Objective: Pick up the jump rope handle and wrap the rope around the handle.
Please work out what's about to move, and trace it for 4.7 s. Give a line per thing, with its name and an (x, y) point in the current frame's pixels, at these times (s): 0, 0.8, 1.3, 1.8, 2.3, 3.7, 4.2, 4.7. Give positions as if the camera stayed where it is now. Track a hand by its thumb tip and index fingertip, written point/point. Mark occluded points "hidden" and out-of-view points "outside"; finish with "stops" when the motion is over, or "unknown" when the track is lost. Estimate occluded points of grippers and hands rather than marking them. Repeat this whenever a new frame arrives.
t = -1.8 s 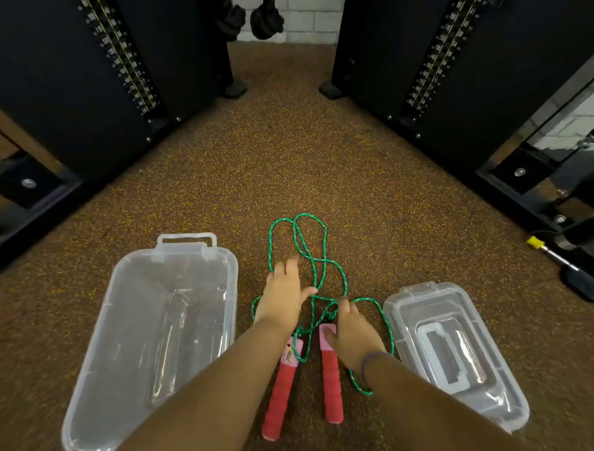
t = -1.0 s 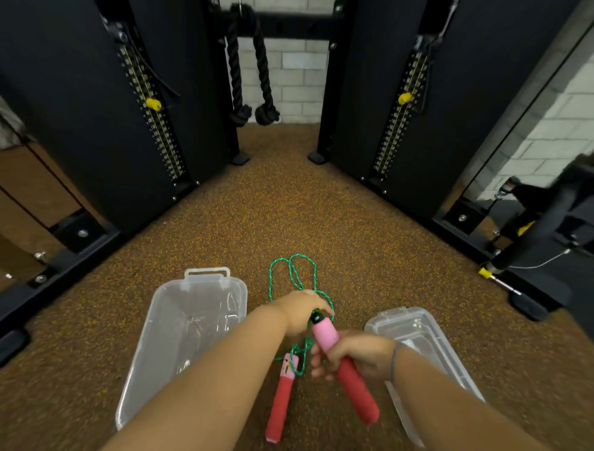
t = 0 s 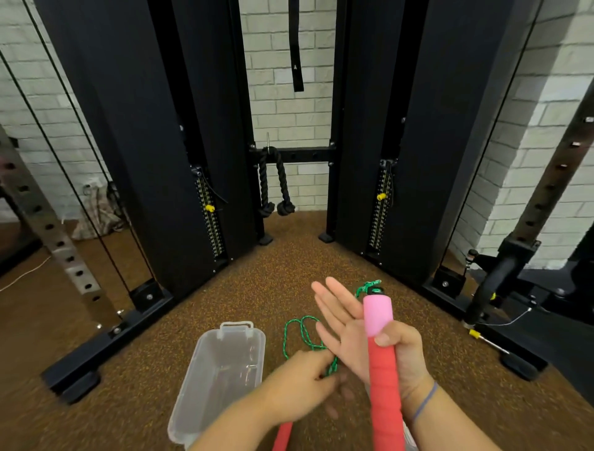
green jump rope with red and pink handles: (378, 318) (357, 355) (343, 392) (350, 337) (333, 336) (332, 368) (362, 329) (339, 347)
left hand: (344, 373)/(351, 378) (334, 373)/(318, 375) (305, 346)/(315, 341) (309, 380)/(333, 353) (312, 369)/(304, 375) (306, 352)/(303, 374) (317, 362)/(339, 379) (313, 365)/(312, 398)
right hand: (367, 320)/(323, 287) (351, 399)/(307, 339) (338, 434)/(273, 381) (324, 359)/(286, 290) (315, 351)/(299, 300) (327, 395)/(271, 365) (351, 337)/(314, 275) (333, 374)/(293, 332)

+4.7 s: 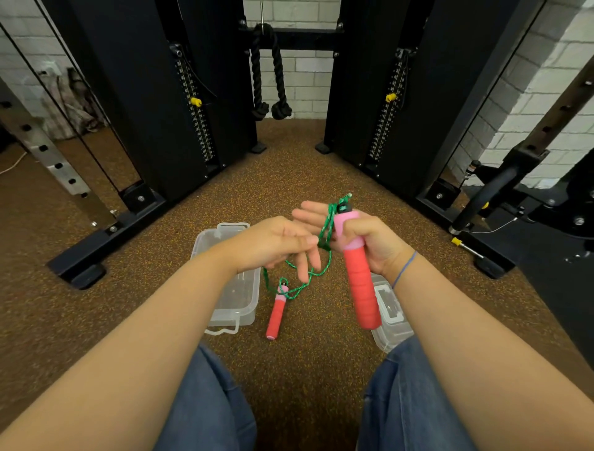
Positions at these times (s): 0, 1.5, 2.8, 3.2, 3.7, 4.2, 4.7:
green jump rope with red and pink handles: (345, 229) (353, 226) (359, 225) (370, 214) (348, 231) (334, 262) (340, 247)
left hand: (321, 241)/(319, 268) (311, 258)/(317, 270) (319, 240)/(324, 255) (321, 257)/(333, 258) (315, 251)/(309, 258) (313, 248)/(305, 243) (292, 235)/(293, 266)
right hand: (339, 251)/(298, 216) (348, 225)/(308, 189) (348, 212)/(290, 193) (363, 202)/(329, 169) (339, 241)/(300, 215) (342, 281)/(312, 280) (348, 265)/(316, 245)

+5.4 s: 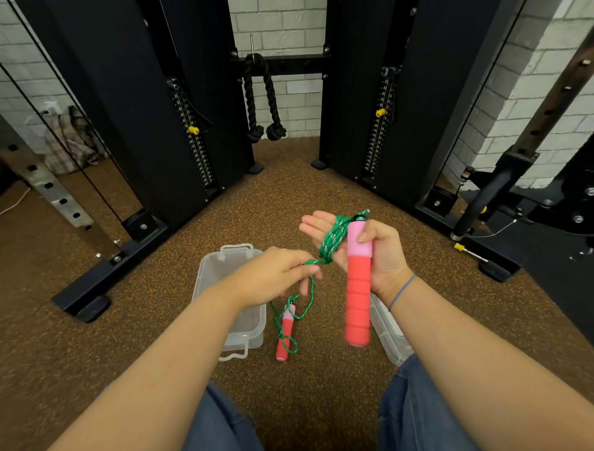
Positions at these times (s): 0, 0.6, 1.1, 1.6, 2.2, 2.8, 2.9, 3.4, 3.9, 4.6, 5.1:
green jump rope with red and pink handles: (356, 240) (349, 262) (334, 286) (354, 254) (361, 240) (345, 264) (345, 268) (331, 296) (353, 267) (363, 235) (357, 249)
left hand: (317, 267)/(321, 279) (315, 264)/(325, 275) (301, 230)/(302, 251) (300, 252)/(309, 269) (321, 275)/(330, 285) (321, 266)/(318, 264) (314, 260)/(316, 256) (302, 230)/(314, 244) (311, 280)/(320, 295) (316, 278)/(326, 279) (326, 273)/(332, 278)
right hand: (353, 237)/(310, 210) (351, 278)/(299, 254) (337, 309)/(290, 306) (345, 253)/(303, 237) (363, 236)/(314, 203) (349, 276)/(322, 271) (346, 284)/(315, 278) (341, 314)/(278, 314) (344, 266)/(297, 256) (366, 231)/(328, 191) (351, 254)/(314, 218)

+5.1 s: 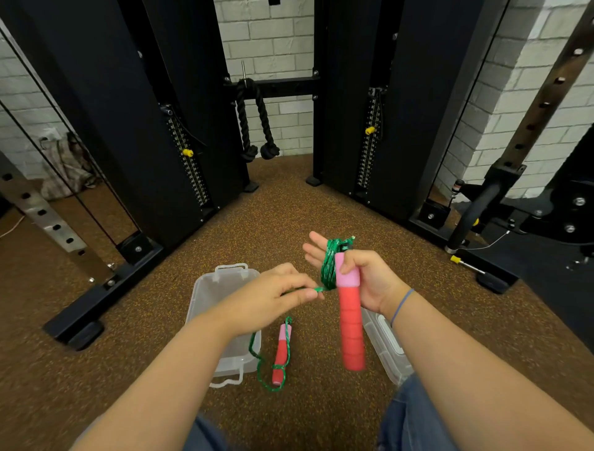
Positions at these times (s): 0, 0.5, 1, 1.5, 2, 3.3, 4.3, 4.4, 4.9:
green jump rope with red and pink handles: (345, 271) (330, 313) (337, 294) (347, 285) (365, 261) (326, 320) (352, 268) (355, 261) (349, 262)
left hand: (316, 296)/(322, 300) (302, 277)/(309, 284) (298, 266)/(299, 279) (307, 258)/(304, 275) (303, 294)/(307, 310) (298, 285)/(295, 309) (315, 293)/(308, 313) (318, 297)/(308, 319) (309, 286)/(296, 309)
right hand: (338, 276)/(303, 239) (326, 323)/(280, 316) (332, 297)/(284, 310) (330, 280)/(284, 280) (348, 256)/(295, 230) (332, 338)/(275, 336) (342, 260)/(292, 230) (353, 255)/(307, 218) (347, 264)/(309, 226)

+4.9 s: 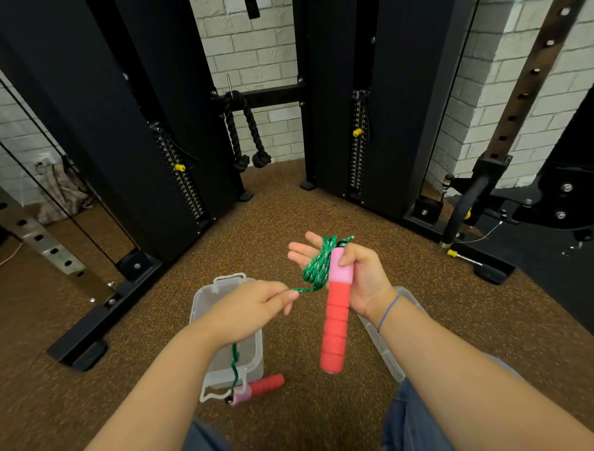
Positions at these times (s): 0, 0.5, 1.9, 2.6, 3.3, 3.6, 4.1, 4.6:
green jump rope with red and pink handles: (337, 266) (318, 314) (350, 254) (348, 261) (344, 307) (344, 318) (338, 311) (358, 268)
left hand: (299, 293)/(287, 316) (295, 296)/(274, 305) (310, 287)/(329, 288) (312, 292)/(311, 313) (312, 292)/(305, 306) (321, 285)/(303, 292) (313, 281)/(313, 295) (316, 283)/(314, 300)
right hand: (333, 269)/(297, 233) (312, 322)/(267, 307) (352, 246)/(313, 210) (344, 259)/(306, 234) (337, 314)/(308, 316) (337, 329)/(296, 335) (340, 313)/(289, 333) (346, 261)/(298, 233)

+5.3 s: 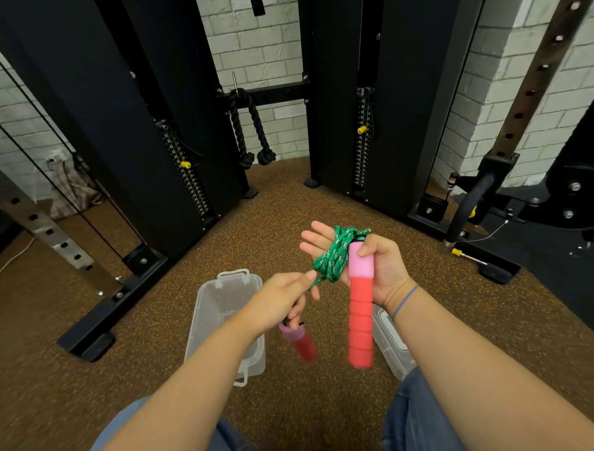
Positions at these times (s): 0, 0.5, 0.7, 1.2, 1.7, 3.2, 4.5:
green jump rope with red and pink handles: (355, 260) (336, 276) (331, 289) (314, 293) (327, 308) (314, 304) (298, 281)
left hand: (316, 273)/(317, 300) (312, 290)/(315, 308) (307, 308)/(314, 315) (295, 308)/(300, 314) (283, 289)/(304, 296) (296, 334)/(307, 293) (301, 269)/(292, 269)
right hand: (355, 251)/(308, 222) (328, 283)/(293, 250) (320, 293)/(292, 257) (308, 318)/(307, 314) (325, 318)/(306, 329) (315, 301)/(283, 311) (289, 284)/(293, 270)

